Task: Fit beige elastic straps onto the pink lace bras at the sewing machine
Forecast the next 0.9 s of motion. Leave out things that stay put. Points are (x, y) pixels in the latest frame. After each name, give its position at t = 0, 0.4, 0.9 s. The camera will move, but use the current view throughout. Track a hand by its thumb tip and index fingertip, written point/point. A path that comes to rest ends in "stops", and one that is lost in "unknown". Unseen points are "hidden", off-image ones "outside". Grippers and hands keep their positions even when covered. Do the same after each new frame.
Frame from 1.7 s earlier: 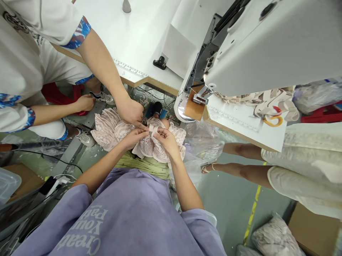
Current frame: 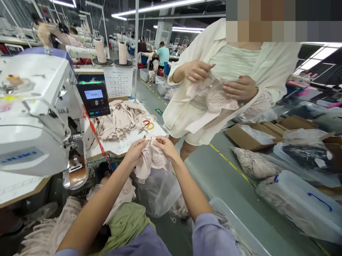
pink lace bra: (150, 156) (152, 142) (148, 136)
left hand: (150, 141)/(151, 141) (149, 124)/(147, 124) (144, 115)/(142, 115)
right hand: (152, 144)/(153, 140) (149, 124)/(150, 122) (143, 116)/(143, 114)

